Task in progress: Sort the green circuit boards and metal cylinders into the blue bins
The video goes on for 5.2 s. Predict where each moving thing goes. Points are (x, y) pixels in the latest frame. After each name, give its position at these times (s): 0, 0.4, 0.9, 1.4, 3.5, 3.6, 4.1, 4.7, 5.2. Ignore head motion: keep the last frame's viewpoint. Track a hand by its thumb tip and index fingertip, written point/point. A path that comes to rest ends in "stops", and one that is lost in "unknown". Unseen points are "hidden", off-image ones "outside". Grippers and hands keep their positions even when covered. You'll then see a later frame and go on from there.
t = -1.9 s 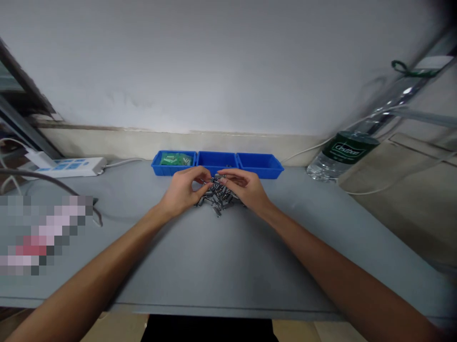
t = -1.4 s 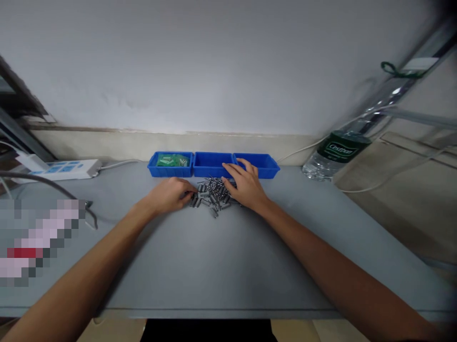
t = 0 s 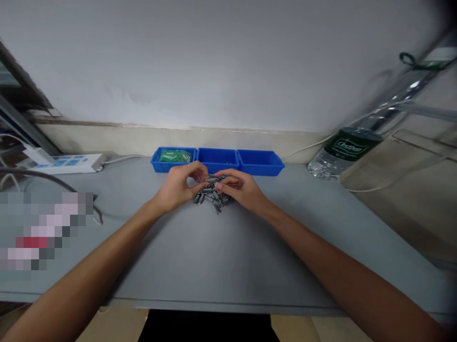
small metal cylinder: hidden hidden hidden hidden hidden hidden (185, 179) (182, 178) (214, 179)
left hand: (208, 182)/(207, 178) (212, 187)/(210, 182) (188, 195)/(194, 196) (191, 186)/(190, 187) (195, 188)/(201, 190) (194, 187)/(197, 190) (187, 184)/(188, 180) (191, 176)/(195, 176) (212, 182)/(211, 174)
right hand: (216, 186)/(214, 177) (216, 185)/(215, 179) (230, 176)/(228, 160) (230, 175)/(224, 169) (225, 182)/(218, 176) (224, 182)/(217, 177) (224, 182)/(218, 179) (223, 182)/(217, 178) (217, 185)/(214, 176)

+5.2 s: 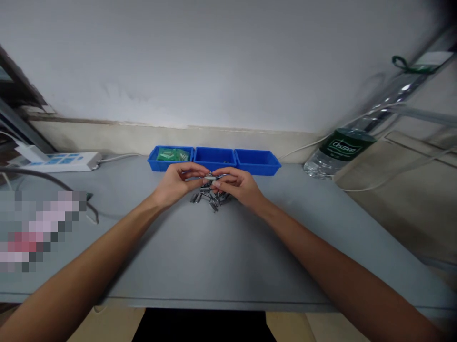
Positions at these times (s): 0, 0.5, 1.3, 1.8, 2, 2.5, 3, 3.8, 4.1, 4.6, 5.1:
small metal cylinder: (211, 178) (216, 166) hidden hidden hidden hidden hidden hidden hidden hidden hidden
small metal cylinder: hidden hidden (188, 182) (210, 178) (212, 180) (228, 155) hidden hidden hidden hidden hidden
small metal cylinder: hidden hidden hidden hidden hidden hidden (190, 187) (210, 182) (212, 183) hidden hidden
left hand: (209, 181)/(208, 173) (198, 185)/(201, 183) (188, 183)/(200, 181) (210, 184)/(206, 174) (212, 186)/(208, 176) (196, 188)/(210, 183) (190, 189)/(196, 192) (210, 183)/(207, 179) (212, 185)/(208, 181) (197, 198)/(201, 197) (194, 194)/(198, 191)
right hand: (213, 184)/(212, 175) (219, 175)/(215, 165) (225, 175)/(219, 167) (213, 184)/(211, 176) (213, 184)/(211, 177) (228, 171)/(225, 154) (225, 173)/(219, 168) (213, 187)/(209, 178) (213, 187)/(211, 181) (225, 176)/(220, 158) (224, 178)/(219, 167)

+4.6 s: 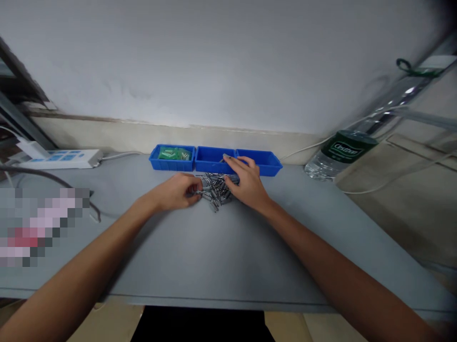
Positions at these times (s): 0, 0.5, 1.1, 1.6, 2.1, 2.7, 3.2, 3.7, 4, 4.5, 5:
small metal cylinder: (199, 192) (195, 190) (211, 178) (219, 164) hidden hidden hidden hidden hidden hidden hidden
small metal cylinder: hidden hidden hidden hidden (192, 188) (213, 179) (218, 164) hidden hidden hidden hidden
small metal cylinder: hidden hidden hidden hidden hidden hidden hidden hidden (194, 183) (211, 179) hidden
left hand: (197, 197)/(202, 196) (195, 193)/(199, 191) (212, 182)/(205, 173) (203, 184)/(201, 176) (192, 192)/(201, 185) (212, 182)/(203, 174) (202, 188)/(210, 187) unknown
right hand: (226, 176)/(221, 157) (225, 178)/(220, 166) (213, 184)/(210, 173) (222, 174)/(220, 163) (225, 173)/(222, 163) (215, 184)/(212, 176) (221, 174)/(219, 163) (225, 172)/(222, 162) (224, 173)/(221, 166) (214, 185)/(211, 178) (228, 170)/(226, 156)

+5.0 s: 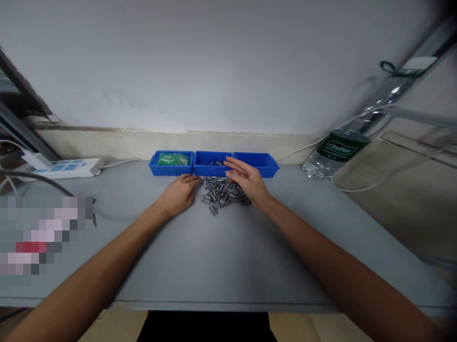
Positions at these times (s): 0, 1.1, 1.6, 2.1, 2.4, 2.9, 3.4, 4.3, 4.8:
small metal cylinder: hidden (212, 173) (217, 178) (211, 161) hidden hidden hidden hidden hidden
small metal cylinder: hidden hidden hidden hidden (235, 182) (232, 179) (219, 183) hidden hidden
small metal cylinder: hidden hidden hidden hidden hidden hidden hidden (236, 183) (226, 177)
left hand: (193, 188)/(204, 181) (202, 184)/(208, 179) (215, 179)/(210, 175) (204, 163)/(210, 160) (201, 178)/(208, 179) (205, 181)/(212, 181) (218, 184)/(216, 180) (206, 177)/(212, 176) (212, 176)/(214, 174)
right hand: (226, 173)/(223, 160) (214, 179)/(209, 173) (221, 180)/(220, 175) (237, 182)/(230, 178) (236, 185)/(228, 182) (234, 184)/(227, 180) (222, 186)/(221, 181) (238, 187)/(233, 180) (227, 179)/(229, 177)

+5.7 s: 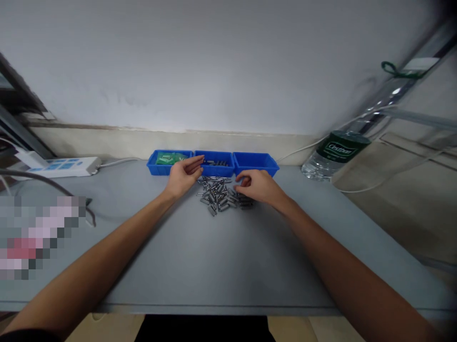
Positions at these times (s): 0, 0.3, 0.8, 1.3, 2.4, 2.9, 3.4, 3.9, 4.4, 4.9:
small metal cylinder: hidden (236, 184) (222, 177) (216, 175) hidden hidden hidden hidden hidden hidden
small metal cylinder: hidden hidden hidden hidden (234, 181) (224, 180) (208, 162) hidden hidden hidden
small metal cylinder: hidden hidden hidden hidden hidden hidden hidden (238, 189) (222, 181) (211, 165)
left hand: (205, 169)/(206, 159) (202, 174)/(208, 172) (218, 181)/(217, 178) (213, 175)/(212, 172) (214, 180)/(217, 178) (222, 182)/(219, 178) (208, 167)/(207, 157) (211, 179)/(214, 177) (221, 179)/(219, 179) (211, 170)/(212, 164)
right hand: (237, 187)/(236, 183) (237, 189)/(233, 184) (225, 177)/(226, 173) (229, 183)/(230, 178) (235, 185)/(232, 182) (224, 187)/(227, 179) (238, 188)/(236, 185) (239, 194)/(234, 188) (221, 186)/(223, 179) (228, 185)/(228, 183)

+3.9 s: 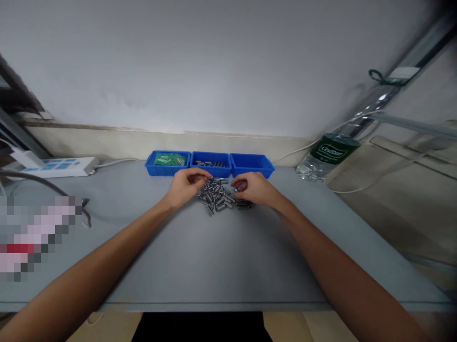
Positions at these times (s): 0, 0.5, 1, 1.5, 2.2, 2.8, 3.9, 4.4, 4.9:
small metal cylinder: (235, 189) (219, 182) (209, 166) hidden hidden hidden hidden hidden hidden
small metal cylinder: hidden hidden hidden hidden hidden (218, 189) (209, 167) hidden hidden
small metal cylinder: hidden hidden hidden hidden hidden hidden (245, 200) (236, 192) (221, 181)
left hand: (208, 179)/(211, 178) (218, 180)/(216, 180) (209, 171)/(210, 165) (206, 177)/(210, 175) (204, 169)/(205, 161) (197, 175)/(204, 173) (206, 171)/(210, 169) (208, 178)/(213, 178) (220, 183)/(218, 179)
right hand: (236, 194)/(231, 188) (219, 186)/(221, 180) (225, 185)/(226, 183) (230, 188)/(228, 184) (220, 188)/(218, 184) (216, 193)/(215, 187) (254, 204)/(245, 198) (240, 193)/(237, 189) (220, 184)/(221, 179)

